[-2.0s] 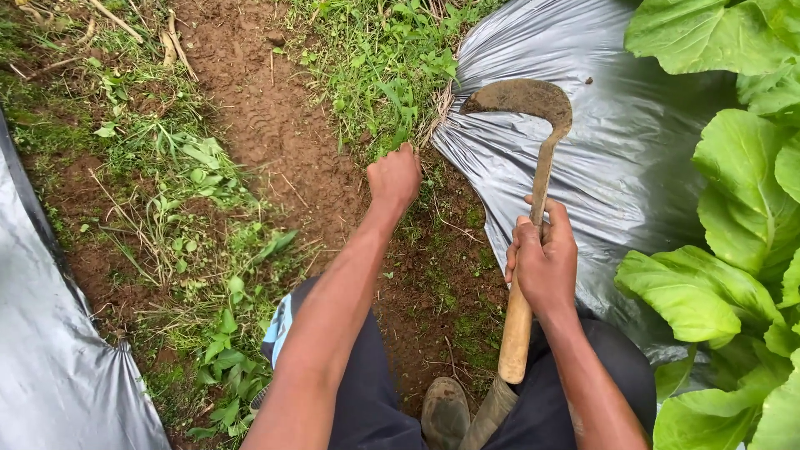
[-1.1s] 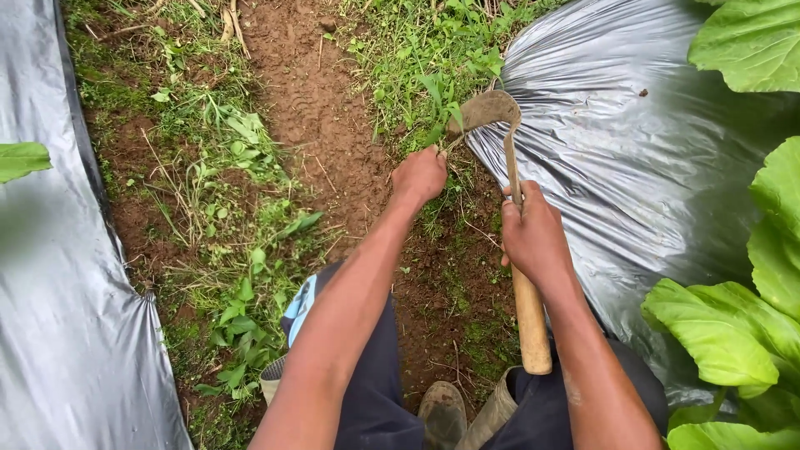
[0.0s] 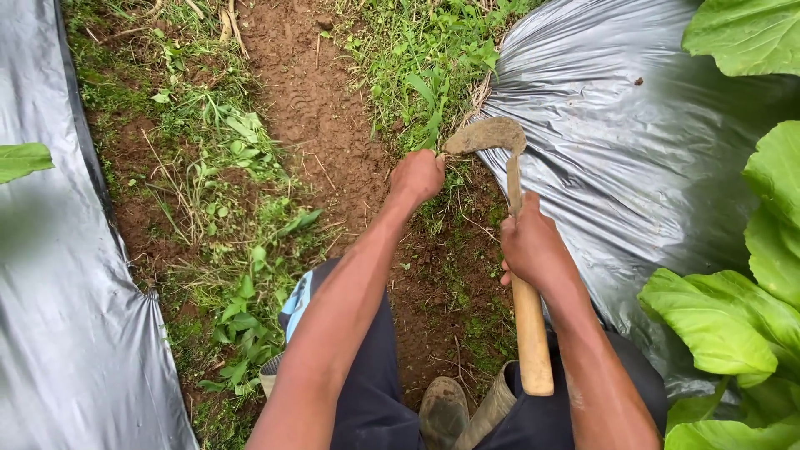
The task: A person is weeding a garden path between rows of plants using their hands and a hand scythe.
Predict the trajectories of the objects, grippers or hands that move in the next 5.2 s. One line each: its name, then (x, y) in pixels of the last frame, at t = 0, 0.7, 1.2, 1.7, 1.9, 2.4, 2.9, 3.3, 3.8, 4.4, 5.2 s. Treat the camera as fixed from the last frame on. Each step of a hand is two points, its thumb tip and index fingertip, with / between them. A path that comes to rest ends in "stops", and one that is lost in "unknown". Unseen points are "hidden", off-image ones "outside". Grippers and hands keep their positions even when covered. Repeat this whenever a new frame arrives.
sickle with wooden handle: (515, 206) (531, 172) (511, 209) (537, 180) (523, 179) (528, 170) (541, 168) (547, 166) (547, 165) (590, 163) (566, 152)
left hand: (437, 166)/(438, 178) (436, 167)/(433, 178) (435, 169)/(433, 181) (385, 180)/(374, 188) (397, 173)/(391, 177) (431, 157)/(404, 153) (411, 177)/(404, 160) (411, 191)/(403, 174) (246, 251)/(247, 234) (316, 240)/(313, 209) (480, 143)/(492, 125)
right hand: (510, 223)/(516, 207) (523, 196)/(522, 177) (508, 225)/(513, 206) (528, 196)/(526, 179) (515, 193)/(513, 176) (519, 189)/(517, 174) (535, 180)/(531, 166) (539, 180)/(536, 167) (535, 181)/(534, 170) (578, 171)/(576, 157) (550, 172)/(554, 157)

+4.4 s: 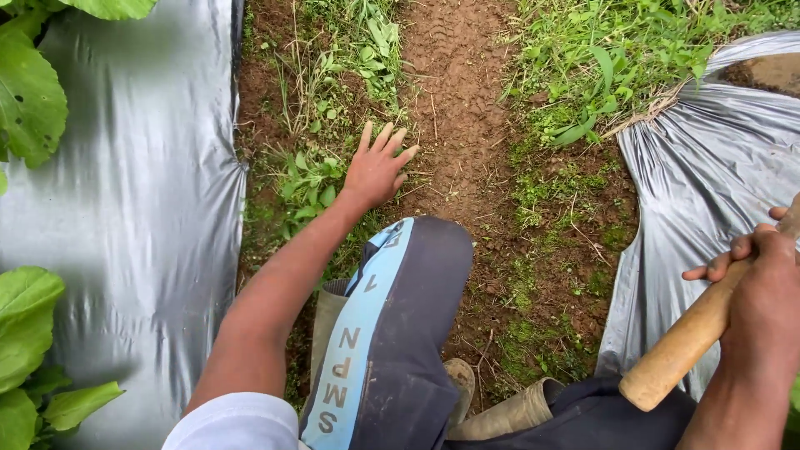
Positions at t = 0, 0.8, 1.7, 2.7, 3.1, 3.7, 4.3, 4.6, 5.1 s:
sickle with wooden handle: (788, 225) (781, 203) (713, 178) (728, 162) (662, 174) (729, 147) (673, 174) (727, 149) (659, 179)
handful of green weeds: hidden hidden (588, 107) (573, 119) (583, 111) (579, 114) (571, 123) (563, 132) (565, 133)
left hand: (409, 180)/(420, 148) (652, 153)/(675, 138) (587, 112)/(579, 120) (569, 121)/(564, 137) (595, 108)/(581, 91) (586, 105)/(562, 112) (557, 120)/(557, 140) stops
right hand: (766, 228)/(771, 212) (747, 216)/(758, 201) (684, 191)/(694, 174) (707, 171)/(708, 156) (646, 180)/(645, 170) (706, 160)/(710, 138) (655, 186)/(655, 173) (697, 166)/(696, 150) (648, 184)/(639, 178)

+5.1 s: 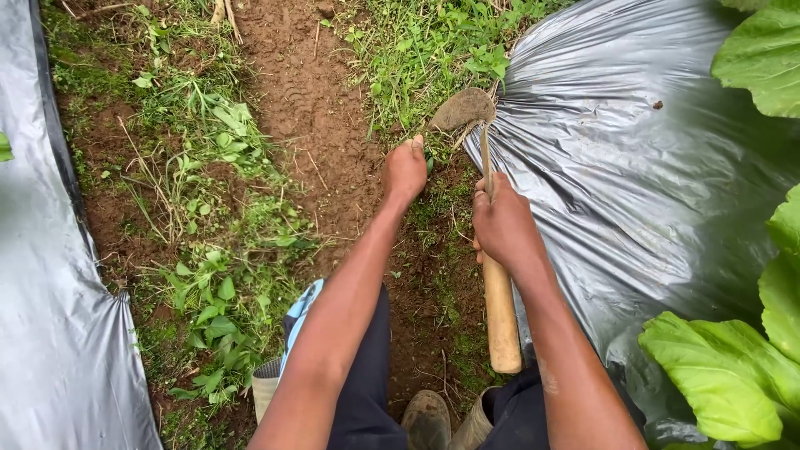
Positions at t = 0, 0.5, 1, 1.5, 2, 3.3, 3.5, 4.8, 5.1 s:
sickle with wooden handle: (489, 185) (500, 170) (497, 173) (547, 155) (561, 154) (623, 132) (619, 130) (625, 146) (615, 147)
handful of green weeds: (428, 153) (431, 157) (427, 158) (414, 177) (394, 190) hidden hidden hidden hidden
left hand: (414, 148)/(423, 164) (418, 146)/(422, 168) (414, 150)/(419, 172) (398, 163)/(405, 185) (378, 176)/(385, 202) (303, 283)/(302, 251) (288, 266)/(319, 239) (239, 363)/(294, 348) (278, 365)/(259, 337)
right hand: (480, 194)/(475, 189) (492, 178)/(484, 169) (489, 182)/(480, 175) (536, 167)/(523, 159) (550, 167)/(537, 159) (599, 150)/(596, 145) (601, 147)/(589, 141) (608, 164)/(596, 155) (601, 168)/(589, 154)

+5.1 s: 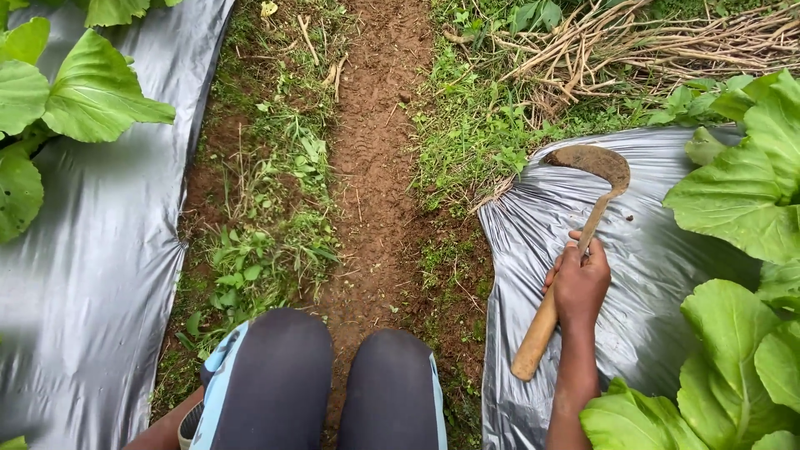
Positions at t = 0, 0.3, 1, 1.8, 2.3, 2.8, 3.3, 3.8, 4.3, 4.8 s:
sickle with wooden handle: (586, 235) (586, 239) (588, 236) (597, 239) (576, 235) (553, 233) (516, 215) (513, 213) (525, 215) (493, 215)
left hand: (267, 358)/(260, 328) (233, 329)/(237, 312) (362, 217)/(369, 208) (367, 222)/(372, 227) (413, 220)/(422, 225) (511, 179)/(531, 170) (501, 159)/(492, 166) (486, 162)/(480, 175) stops
right hand: (573, 247)/(567, 235) (573, 247)/(569, 234) (572, 245)/(571, 231) (583, 243)/(580, 235) (562, 239)/(561, 230) (534, 230)/(546, 221) (500, 219)/(508, 208) (498, 216)/(506, 207) (503, 216)/(519, 207) (479, 217)/(487, 209)

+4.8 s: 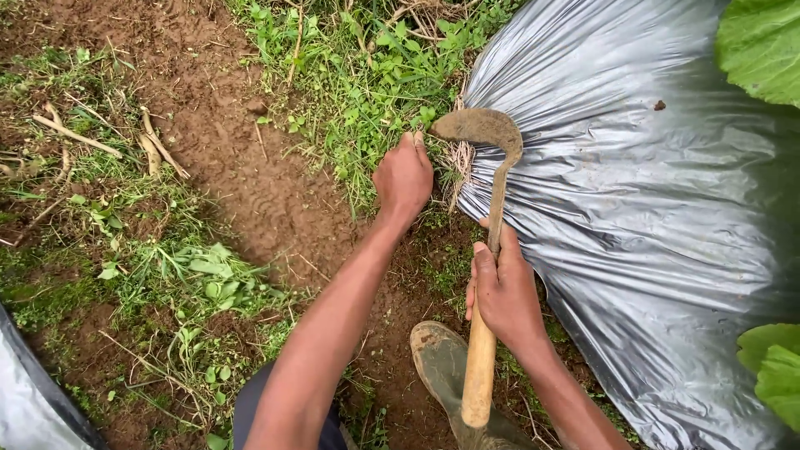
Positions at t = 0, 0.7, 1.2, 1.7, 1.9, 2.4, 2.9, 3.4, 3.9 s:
sickle with wooden handle: (495, 228) (504, 234) (596, 202) (606, 197) (608, 195) (606, 194) stops
bunch of dry stalks: (460, 160) (460, 160) (460, 160) (430, 157) (433, 157) (430, 132) (417, 142) (400, 188) (435, 187)
left hand: (414, 145)/(418, 152) (408, 148)/(411, 157) (447, 157)/(402, 151) (369, 179)/(365, 165) (374, 178)/(376, 160) (414, 157)/(419, 153) (396, 171)/(403, 164) (403, 211)/(397, 205) (431, 209)/(428, 216)
right hand: (484, 246)/(480, 221) (489, 252)/(487, 226) (573, 218)/(579, 185) (590, 211)/(583, 180) (589, 211)/(585, 178) (585, 212)/(584, 180) stops

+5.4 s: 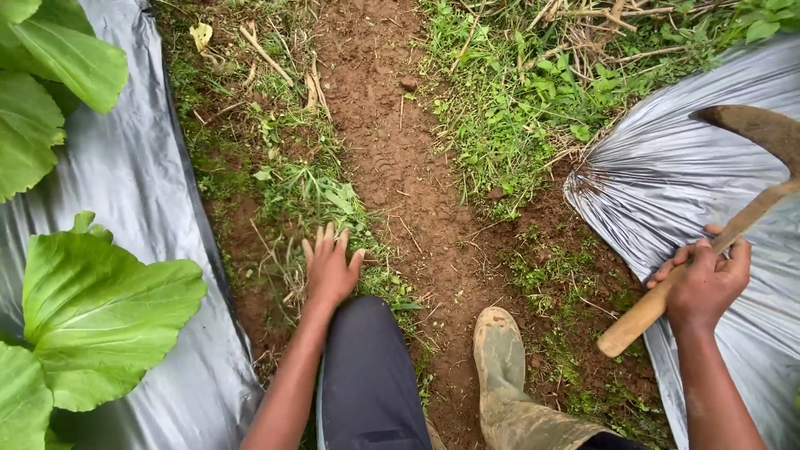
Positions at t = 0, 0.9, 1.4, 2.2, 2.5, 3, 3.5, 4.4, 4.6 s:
sickle with wooden handle: (731, 233) (614, 210) (574, 229) (574, 238) (600, 232) (653, 228) (627, 228) (589, 217) (565, 220)
tuft of grassy weeds: (506, 194) (506, 194) (504, 161) (508, 160) (517, 149) (517, 149) (512, 158) (496, 161) (496, 160)
left hand: (364, 251)/(348, 229) (535, 162)/(512, 147) (501, 178)/(500, 194) (502, 175)/(503, 187) (521, 163)/(503, 155) (548, 172)/(539, 165) (515, 179)/(513, 184) (494, 177)/(491, 171) (496, 178)/(494, 177)
right hand: (705, 244)/(705, 232) (602, 222)/(596, 204) (561, 242)/(554, 229) (558, 253)/(552, 240) (577, 246)/(577, 233) (627, 241)/(632, 223) (607, 244)/(607, 226) (575, 229)/(568, 215) (559, 229)/(550, 219)

